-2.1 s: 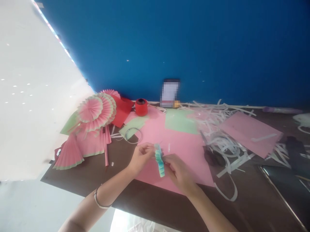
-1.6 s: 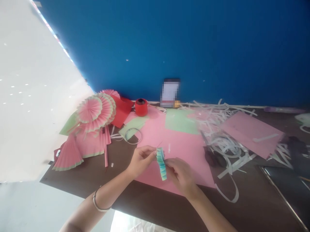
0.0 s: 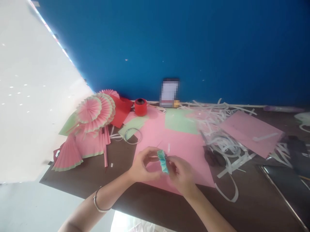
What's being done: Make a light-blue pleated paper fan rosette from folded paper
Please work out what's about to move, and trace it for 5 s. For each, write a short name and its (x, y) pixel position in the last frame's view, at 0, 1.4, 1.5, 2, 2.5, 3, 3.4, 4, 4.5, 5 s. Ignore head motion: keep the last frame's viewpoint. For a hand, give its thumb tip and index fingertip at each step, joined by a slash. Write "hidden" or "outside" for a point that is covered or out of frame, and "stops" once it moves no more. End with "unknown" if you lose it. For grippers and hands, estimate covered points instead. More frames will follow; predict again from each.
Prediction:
light-blue pleated paper fan: (163, 162) (164, 161) (164, 161) (163, 158) (163, 159) (162, 154) (170, 145) (159, 152) (159, 153) (159, 157)
left hand: (164, 176)/(162, 152) (160, 165)/(159, 157) (161, 164)/(161, 155) (155, 157)/(159, 156) (157, 158)/(159, 157) (154, 152)/(155, 149) (147, 143)/(149, 140) (155, 147)/(158, 149) (159, 152)/(160, 153) (157, 161)/(160, 151)
right hand: (166, 161)/(165, 163) (168, 163)/(166, 165) (168, 163)/(165, 164) (174, 160)/(168, 160) (170, 161)/(170, 165) (172, 158)/(174, 168) (176, 154)/(178, 164) (174, 159)/(169, 164) (170, 159)/(166, 160) (169, 161)/(165, 159)

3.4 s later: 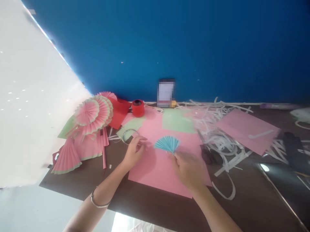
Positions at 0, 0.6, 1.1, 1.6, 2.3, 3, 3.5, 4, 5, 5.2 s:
light-blue pleated paper fan: (168, 144) (157, 151) (157, 153) (157, 157) (158, 156) (165, 162) (164, 161) (159, 156) stops
left hand: (145, 143)/(147, 140) (153, 147)/(156, 149) (156, 151)/(158, 152) (155, 161)/(158, 151) (153, 158)/(156, 153) (155, 160)/(160, 150) (155, 157)/(159, 147) (150, 155)/(156, 150) (152, 156)/(154, 156) (151, 156)/(155, 157)
right hand: (174, 153)/(176, 164) (172, 159)/(167, 164) (168, 159)/(164, 159) (167, 160)/(163, 158) (166, 158)/(163, 153) (170, 159)/(167, 163) (169, 160)/(165, 151) (161, 165)/(163, 147) (168, 158)/(164, 154) (168, 158)/(164, 155)

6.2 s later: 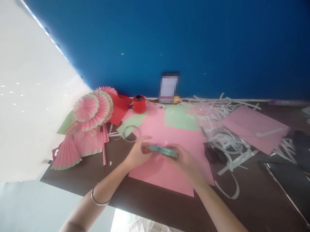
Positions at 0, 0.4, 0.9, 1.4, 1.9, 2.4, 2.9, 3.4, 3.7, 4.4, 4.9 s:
light-blue pleated paper fan: (163, 151) (163, 153) (162, 146) (161, 148) (161, 136) (165, 137) (160, 135) (159, 137) (161, 138) (158, 138) (152, 135)
left hand: (157, 153)/(152, 138) (156, 155)/(157, 143) (148, 147)/(151, 140) (145, 147)/(148, 137) (146, 138)/(142, 133) (154, 147)/(151, 140) (151, 143)/(148, 141) (150, 144)/(148, 141) (155, 147)/(156, 143) (152, 144)/(152, 144) (143, 138)/(142, 139)
right hand: (165, 153)/(166, 147) (163, 155)/(164, 148) (173, 149)/(173, 144) (180, 152)/(174, 148) (177, 144)/(180, 141) (179, 144)/(184, 140) (176, 145)/(180, 142) (166, 150)/(166, 150) (164, 151)/(164, 148) (175, 146)/(182, 139) (171, 149)/(170, 146)

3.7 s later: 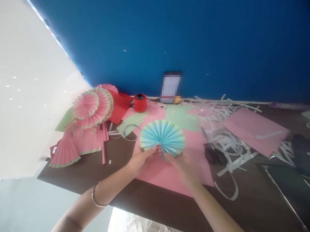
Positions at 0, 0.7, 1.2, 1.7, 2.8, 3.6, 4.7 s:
light-blue pleated paper fan: (162, 138) (159, 138) (153, 134) (151, 133) (157, 144) (156, 150) (156, 155)
left hand: (156, 147)/(157, 143) (153, 144)/(153, 144) (144, 138)/(143, 139) (145, 137)/(142, 142) (154, 148)/(153, 141) (152, 152)/(158, 152) (156, 149)/(157, 150)
right hand: (165, 151)/(164, 148) (176, 147)/(183, 140) (172, 150)/(171, 147) (157, 141)/(153, 135) (159, 142)/(160, 145) (157, 149)/(157, 150) (163, 150)/(158, 151)

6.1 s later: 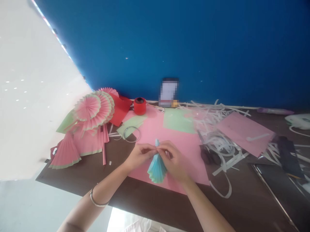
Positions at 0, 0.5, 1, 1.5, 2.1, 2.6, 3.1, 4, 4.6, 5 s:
left hand: (157, 151)/(160, 151) (157, 151)/(153, 146) (157, 155)/(155, 146) (157, 154)/(154, 147) (156, 152)/(154, 147) (155, 152)/(154, 148) (155, 152)/(155, 153) (154, 153)/(158, 154) stops
right hand: (160, 148)/(158, 151) (158, 148)/(156, 153) (159, 149)/(161, 151) (160, 147)/(160, 153) (163, 156)/(155, 154) (163, 156)/(155, 153) (162, 155)/(156, 154) (160, 150)/(159, 153) (160, 152)/(158, 154) (160, 153)/(157, 155)

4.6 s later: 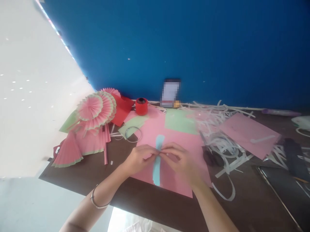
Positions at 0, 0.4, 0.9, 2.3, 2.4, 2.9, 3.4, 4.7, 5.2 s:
right hand: (161, 153)/(160, 155) (162, 153)/(158, 155) (164, 151)/(159, 152) (164, 152)/(164, 157) (165, 151)/(164, 156) (166, 150)/(164, 154) (168, 147)/(163, 150) (164, 151)/(163, 156) (162, 155)/(160, 159)

